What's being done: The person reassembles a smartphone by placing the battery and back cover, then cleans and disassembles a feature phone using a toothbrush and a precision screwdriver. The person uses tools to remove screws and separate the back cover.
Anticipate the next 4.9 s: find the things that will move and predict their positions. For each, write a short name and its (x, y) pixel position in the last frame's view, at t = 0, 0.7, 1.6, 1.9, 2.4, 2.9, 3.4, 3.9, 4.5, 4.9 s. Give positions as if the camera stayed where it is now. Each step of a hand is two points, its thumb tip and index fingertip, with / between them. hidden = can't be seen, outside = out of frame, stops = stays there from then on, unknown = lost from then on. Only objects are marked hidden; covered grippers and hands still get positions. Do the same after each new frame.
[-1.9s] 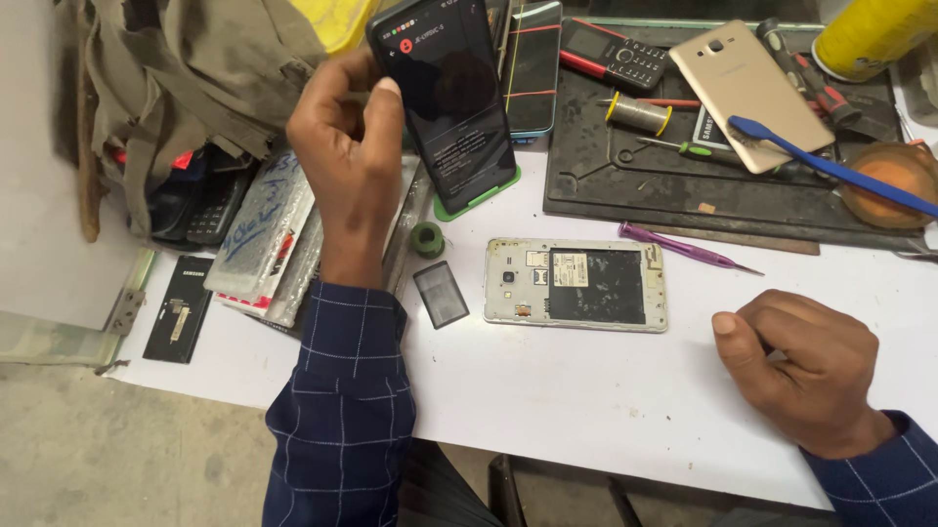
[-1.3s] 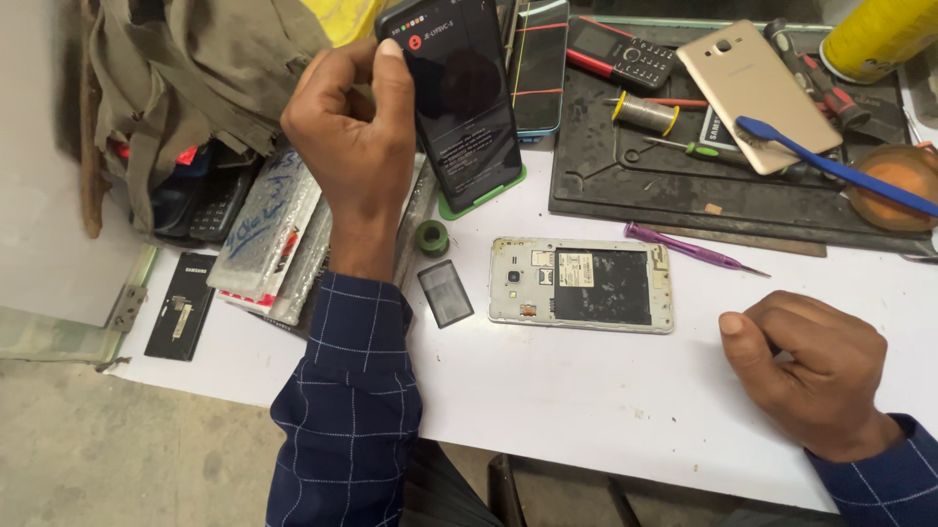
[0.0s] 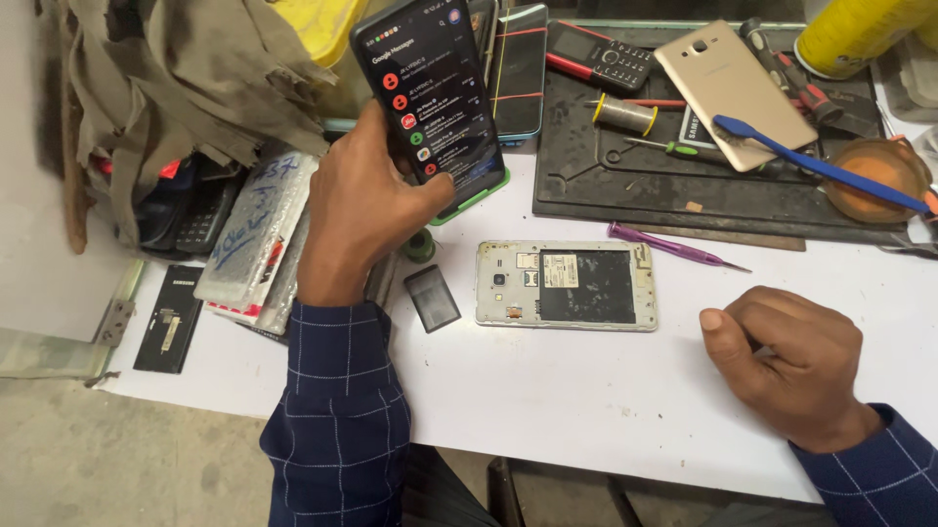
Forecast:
purple precision screwdriver: (677, 247) (677, 247) (649, 243) (663, 244) (770, 289) (781, 305) (783, 310) (784, 328) (744, 282) (761, 282)
left hand: (440, 176)/(407, 126) (315, 149)/(284, 155) (567, 310)/(577, 242) (597, 300)/(606, 252) (613, 301)/(603, 276) (618, 305)/(604, 275) (621, 304)/(607, 276) (619, 300)/(608, 274) (661, 325)/(638, 300) (657, 317)/(642, 307)
right hand: (703, 313)/(725, 344) (725, 304)/(742, 295) (682, 268)/(692, 245) (685, 257)/(694, 248) (707, 303)/(700, 292) (700, 316)/(695, 304) (702, 317)/(698, 308) (690, 327)/(691, 322) (655, 302)/(680, 322) (708, 305)/(737, 253)

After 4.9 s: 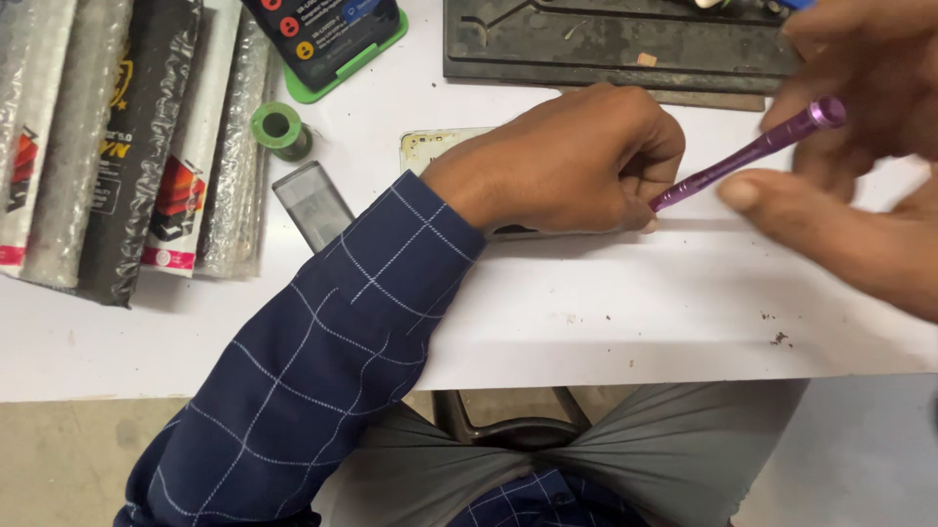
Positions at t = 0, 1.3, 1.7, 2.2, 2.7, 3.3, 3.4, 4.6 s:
purple precision screwdriver: (740, 158) (664, 210) (652, 210) (642, 212) (636, 216) hidden hidden hidden
left hand: (635, 214)/(618, 203) (562, 164)/(582, 121) (562, 174)/(579, 123) (563, 176)/(583, 122) (566, 177)/(584, 119) (564, 178)/(584, 123) (560, 177)/(580, 126) (557, 175)/(578, 122)
right hand: (704, 192)/(738, 123) (694, 220)/(687, 177) (686, 208)/(757, 190) (699, 217)/(753, 202) (731, 212)/(730, 193) (738, 200)/(695, 164) (736, 204)/(711, 188) (727, 216)/(721, 211)

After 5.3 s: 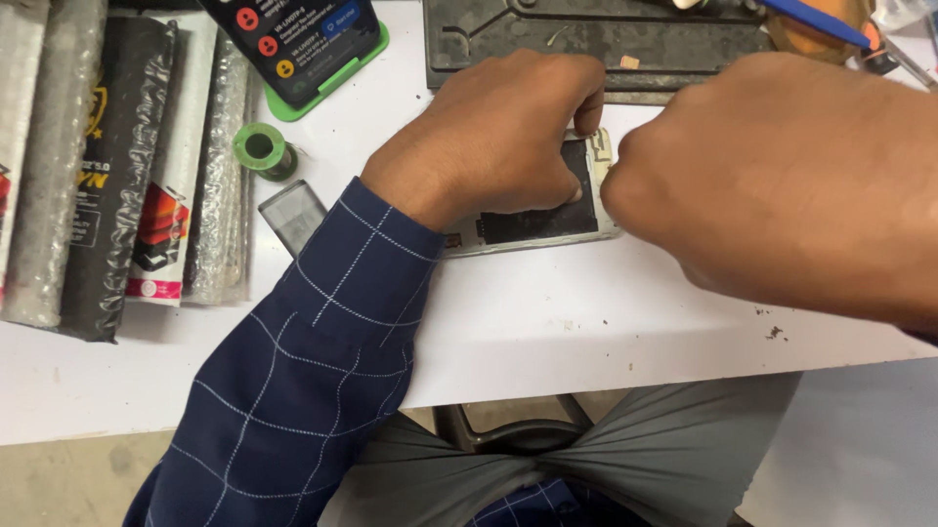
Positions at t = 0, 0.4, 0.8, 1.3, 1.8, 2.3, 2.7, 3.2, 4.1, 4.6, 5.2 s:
purple precision screwdriver: hidden (715, 132) (706, 114) (784, 92) stops
white smartphone with open back: (507, 201) (509, 193) (509, 193) (514, 192) (550, 194) (588, 215) stops
left hand: (554, 174)/(569, 124) (563, 26)/(551, 5) outside outside outside outside outside outside outside outside outside
right hand: (727, 214)/(725, 212) (686, 165)/(694, 139) (679, 150)/(677, 124) (564, 255)/(560, 138) (614, 260)/(613, 149) (647, 253)/(656, 134) (776, 16)/(784, 26) outside/(819, 40) outside outside outside

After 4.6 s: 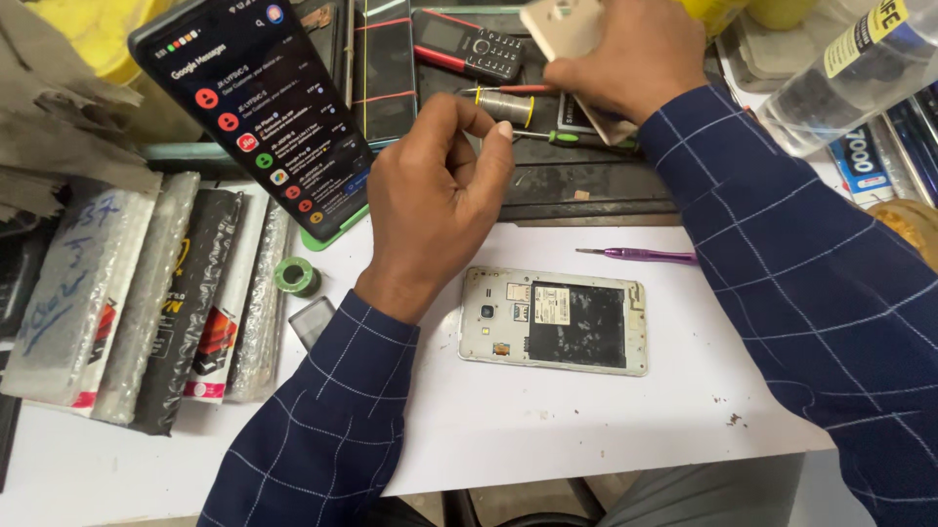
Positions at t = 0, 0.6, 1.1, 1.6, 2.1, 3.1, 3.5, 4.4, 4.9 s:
gold phone back cover: (579, 56) (727, 82) (726, 224) (731, 260) stops
Samsung phone battery: (575, 114) (575, 114) (575, 114) (596, 85) (616, 79) (702, 233) (653, 267) (590, 321) (581, 326)
left hand: (505, 127)/(483, 145) (502, 125)/(483, 142) (507, 138)/(487, 140) (507, 152)/(492, 139) (520, 159)/(498, 121) (534, 257)/(523, 221) (500, 293)/(496, 244) (499, 294)/(488, 263) (497, 295)/(491, 258)
right hand: (541, 64)/(590, 9) (760, 62)/(774, 1) (709, 273)/(750, 162) (602, 117)/(601, 52) (610, 107)/(610, 74) (723, 235)/(681, 208) (685, 251)/(668, 214) (623, 325)/(620, 279) (628, 374)/(610, 278)

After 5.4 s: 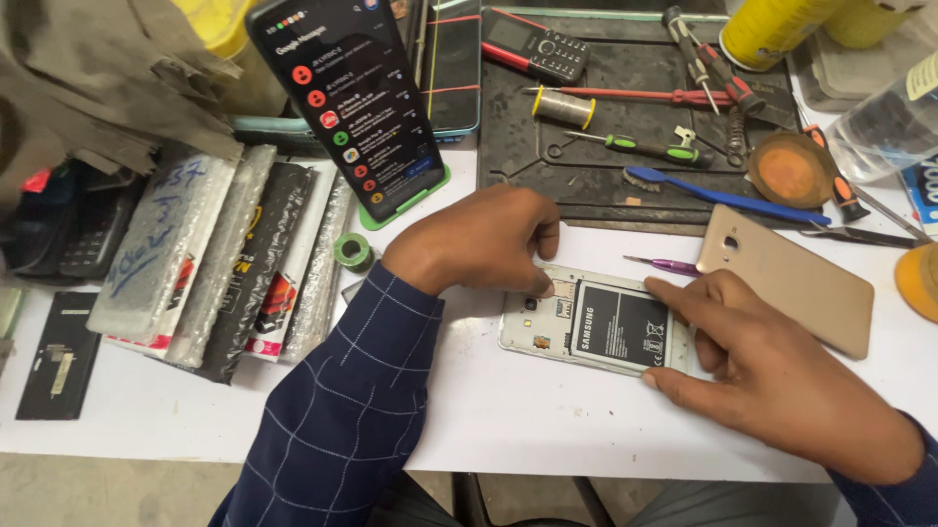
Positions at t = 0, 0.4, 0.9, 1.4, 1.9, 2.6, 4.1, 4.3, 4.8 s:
white smartphone with open back: (594, 324) (599, 325) (616, 326) stops
left hand: (541, 292)/(536, 256) (608, 296)/(591, 275) (649, 352)/(647, 295) (653, 355)/(659, 294) (652, 354)/(653, 295) (650, 351)/(652, 292) (650, 351)/(649, 298) (650, 351)/(650, 297) (649, 349)/(639, 296)
right hand: (654, 379)/(648, 288) (625, 228)/(630, 184) (452, 183)/(482, 158) (447, 192)/(482, 159) (439, 187)/(483, 158) (408, 149)/(451, 118) (414, 171)/(427, 75) (415, 170)/(428, 74) (408, 112)/(441, 51)

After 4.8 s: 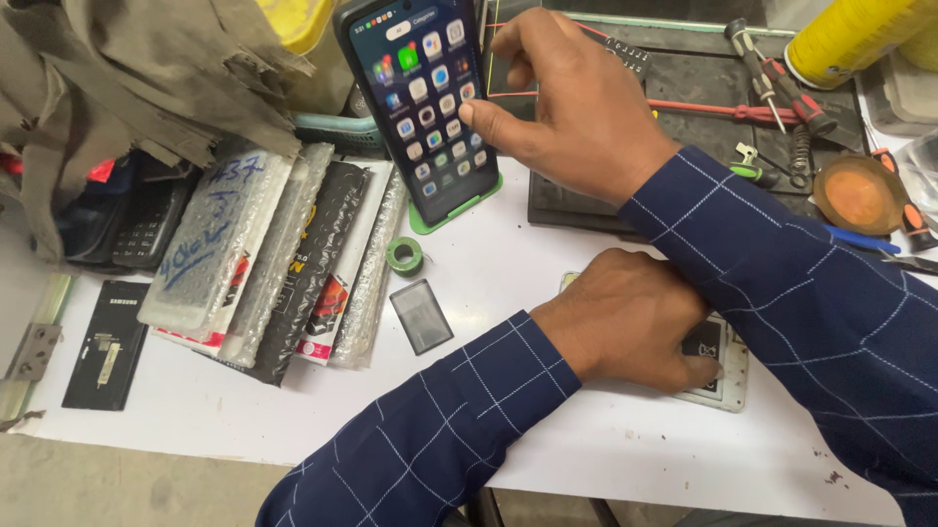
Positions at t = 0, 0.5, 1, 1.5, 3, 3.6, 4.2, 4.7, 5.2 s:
white smartphone with open back: (670, 347) (671, 347) (670, 346) (649, 346) stops
left hand: (705, 374)/(693, 317) (705, 374)/(715, 314) (704, 375)/(697, 320) (674, 295)/(673, 265) (630, 315)/(620, 286) (629, 315)/(620, 286) (627, 313)/(622, 286) (630, 315)/(621, 286) (637, 319)/(621, 287)
right hand: (469, 118)/(507, 57) (459, 158)/(497, 79) (469, 129)/(509, 63) (787, 202)/(796, 175) (687, 398)/(687, 377) (698, 391)/(700, 382) (670, 426)/(695, 382) (662, 422)/(677, 381) (668, 409)/(678, 372)

